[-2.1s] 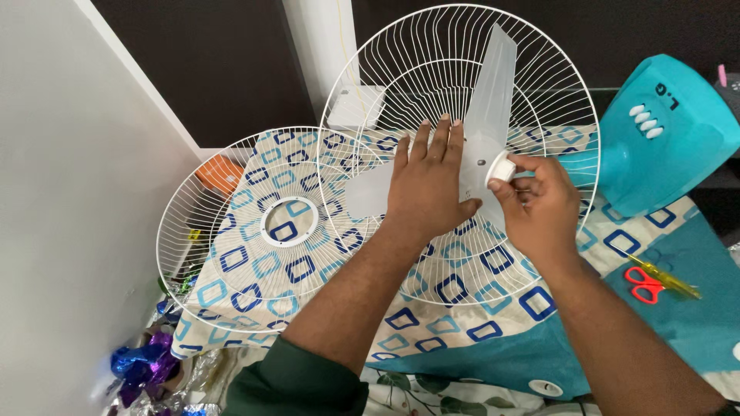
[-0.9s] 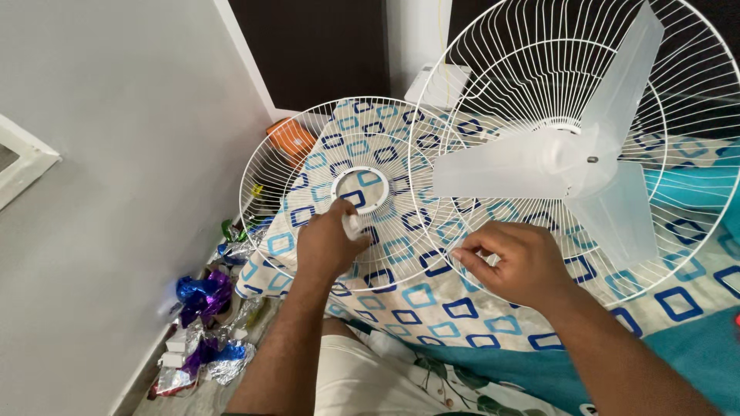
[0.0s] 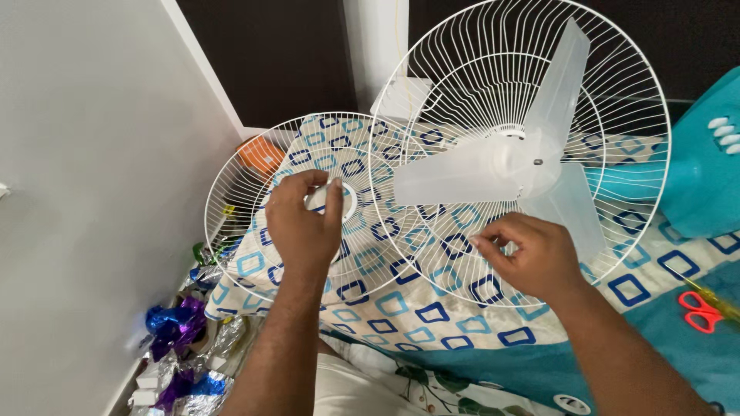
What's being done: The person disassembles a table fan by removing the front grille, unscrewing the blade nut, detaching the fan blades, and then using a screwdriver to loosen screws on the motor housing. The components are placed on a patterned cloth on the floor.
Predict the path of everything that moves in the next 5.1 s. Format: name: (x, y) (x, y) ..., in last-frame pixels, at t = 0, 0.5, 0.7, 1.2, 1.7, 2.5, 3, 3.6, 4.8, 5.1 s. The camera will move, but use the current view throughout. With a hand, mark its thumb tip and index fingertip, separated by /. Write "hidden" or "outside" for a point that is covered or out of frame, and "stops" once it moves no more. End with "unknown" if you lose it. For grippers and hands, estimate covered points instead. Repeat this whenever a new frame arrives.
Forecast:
white blade cap nut: (322, 249) (324, 253) (324, 253) (324, 253) (324, 253) (324, 253) hidden hidden (316, 252) (302, 253)
translucent three-blade fan propeller: (531, 163) (537, 161) (533, 163) (529, 163) (547, 162) (471, 222) (362, 243) (237, 234) (310, 193) (317, 200)
left hand: (343, 183)/(329, 177) (514, 189)/(498, 125) (516, 192)/(493, 130) (499, 162)/(478, 111) (420, 135)/(372, 112) (406, 221)/(392, 204) (301, 275)/(296, 285) (61, 304)/(100, 286) (315, 254)/(311, 239) (283, 247)/(281, 233)
right hand: (474, 241)/(485, 238) (565, 167)/(583, 154) (546, 165)/(554, 159) (543, 166)/(554, 168) (560, 160)/(571, 159) (492, 213)/(516, 208) (398, 247)/(414, 230) (335, 255)/(331, 263) (327, 245)/(331, 221) (320, 247)/(335, 227)

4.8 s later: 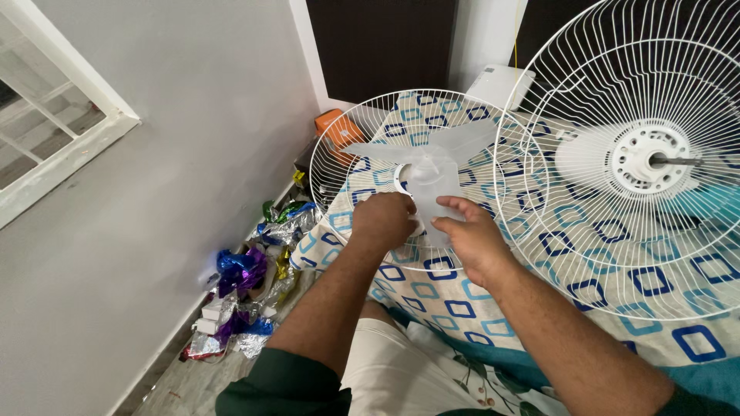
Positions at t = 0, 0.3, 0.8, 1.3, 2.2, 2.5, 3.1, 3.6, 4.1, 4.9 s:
white blade cap nut: (415, 226) (401, 225) (380, 223) stops
translucent three-blade fan propeller: (428, 168) (434, 175) stops
white grille locking ring: (656, 161) (656, 161) (656, 161) (656, 161) (659, 171) (665, 170) (676, 167) (667, 171) (665, 170) (672, 170)
white wire rear grille with perforated hub: (652, 158) (652, 158) (652, 158) (652, 158) (641, 170) (644, 169) (645, 167) (645, 170) stops
left hand: (417, 227)/(412, 213) (386, 215)/(385, 201) (483, 161)/(475, 147) (610, 177)/(611, 151) (517, 165)/(518, 116) (516, 162)/(529, 137) (518, 146)/(524, 136) (517, 174)/(520, 162) (512, 174)/(522, 163) (502, 174)/(518, 163)
right hand: (435, 221)/(438, 199) (429, 221)/(441, 206) (467, 238)/(466, 232) (632, 205)/(655, 200) (625, 160)/(674, 166) (628, 168)/(672, 158) (653, 187)/(676, 143) (632, 169)/(676, 168) (630, 161)/(678, 166) (652, 188)/(669, 154)

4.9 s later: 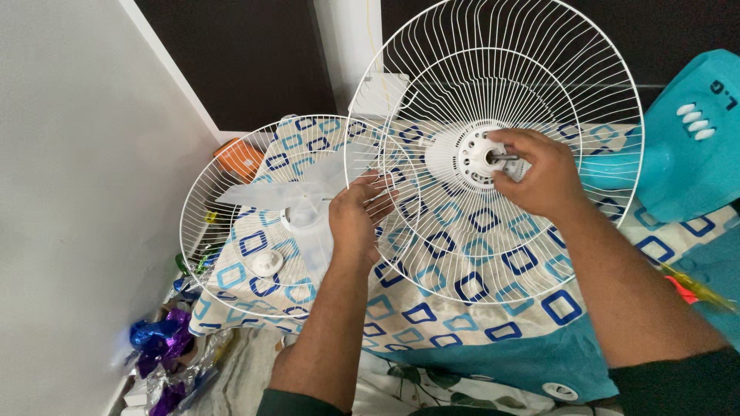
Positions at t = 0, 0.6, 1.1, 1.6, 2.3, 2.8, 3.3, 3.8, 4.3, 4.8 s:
right hand: (491, 172)/(494, 140) (473, 163)/(504, 147) (491, 177)/(487, 141) (470, 159)/(505, 151) (481, 172)/(512, 141) (486, 179)/(488, 148) (474, 171)/(498, 140) (477, 175)/(510, 140) (491, 169)/(501, 141) (488, 176)/(489, 141)

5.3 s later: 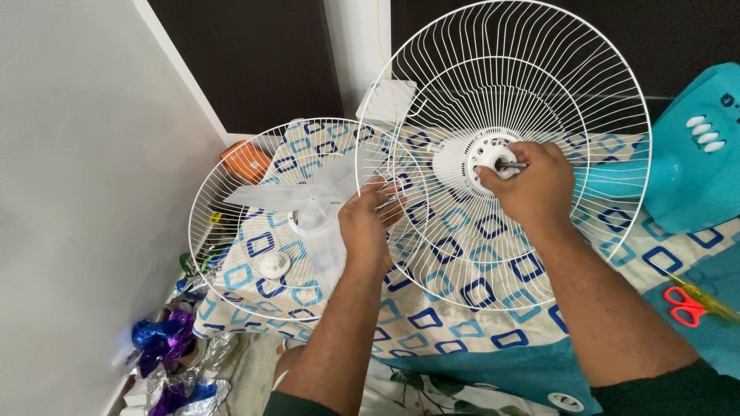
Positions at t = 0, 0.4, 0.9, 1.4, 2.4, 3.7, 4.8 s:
white grille locking ring: (501, 165) (500, 165) (500, 164) (504, 165) (484, 205) (424, 199) (300, 247)
left hand: (376, 196)/(385, 181) (375, 197)/(384, 181) (376, 197)/(385, 181) (376, 197)/(385, 183) (372, 192)/(379, 182) (420, 216)/(413, 200) (387, 202)/(372, 186)
right hand: (478, 174)/(510, 150) (493, 187)/(490, 145) (498, 184)/(501, 143) (489, 184)/(507, 151) (483, 214)/(485, 190) (476, 222)/(479, 199) (480, 228)/(478, 202)

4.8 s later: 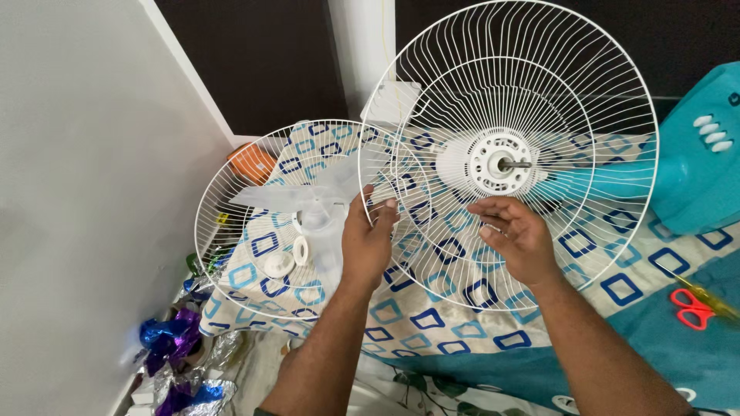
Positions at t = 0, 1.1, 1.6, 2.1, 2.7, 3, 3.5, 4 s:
white wire rear grille with perforated hub: (502, 163) (500, 167) (506, 171) (483, 155) (344, 135) (359, 147) (343, 151) (337, 157)
teal fan stand with white motor: (651, 181) (637, 181) (633, 177) (636, 179) (651, 186) (646, 187) (640, 188) (632, 190)
left hand: (388, 204)/(374, 188) (372, 206)/(379, 192) (370, 208)/(379, 193) (339, 217)/(354, 200) (266, 242)/(277, 231) (271, 242)/(280, 232) (257, 246)/(268, 237) (250, 250)/(261, 240)
right hand: (481, 230)/(479, 204) (713, 177)/(732, 174) (709, 172)/(720, 169) (705, 176)/(710, 172) (719, 194)/(718, 197) (717, 201)/(726, 202) (713, 194)/(714, 205) (638, 191)/(645, 191)

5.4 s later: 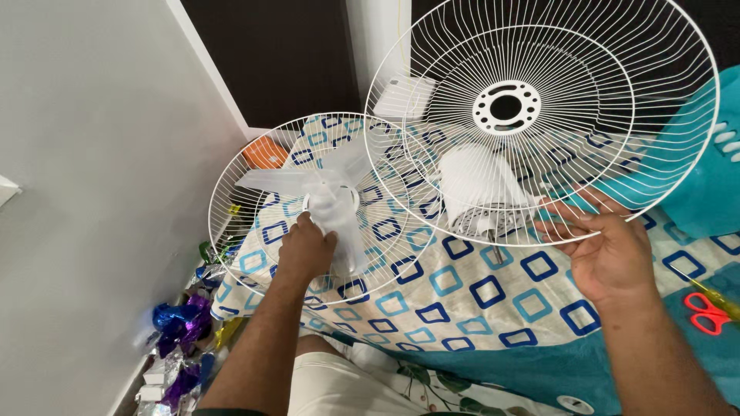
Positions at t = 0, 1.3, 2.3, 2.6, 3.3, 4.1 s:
white blade cap nut: hidden (291, 230) (301, 242) (304, 246) (311, 228) (215, 232)
translucent three-blade fan propeller: (327, 194) (327, 194) (327, 194) (327, 194) (290, 178) (170, 160)
white grille locking ring: hidden hidden (307, 249) (293, 212) (288, 198) (175, 206)
white wire rear grille with perforated hub: (506, 107) (502, 116) (478, 114) (479, 114) (483, 114) (307, 177)
left hand: (336, 237)/(304, 218) (333, 245)/(304, 236) (312, 274)/(295, 234) (309, 227)/(300, 206) (311, 208)/(300, 187) (211, 210)/(192, 177)
right hand: (586, 216)/(580, 188) (590, 225)/(577, 193) (572, 217)/(556, 189) (572, 219)/(559, 190) (570, 213)/(556, 185) (400, 211)/(385, 210)

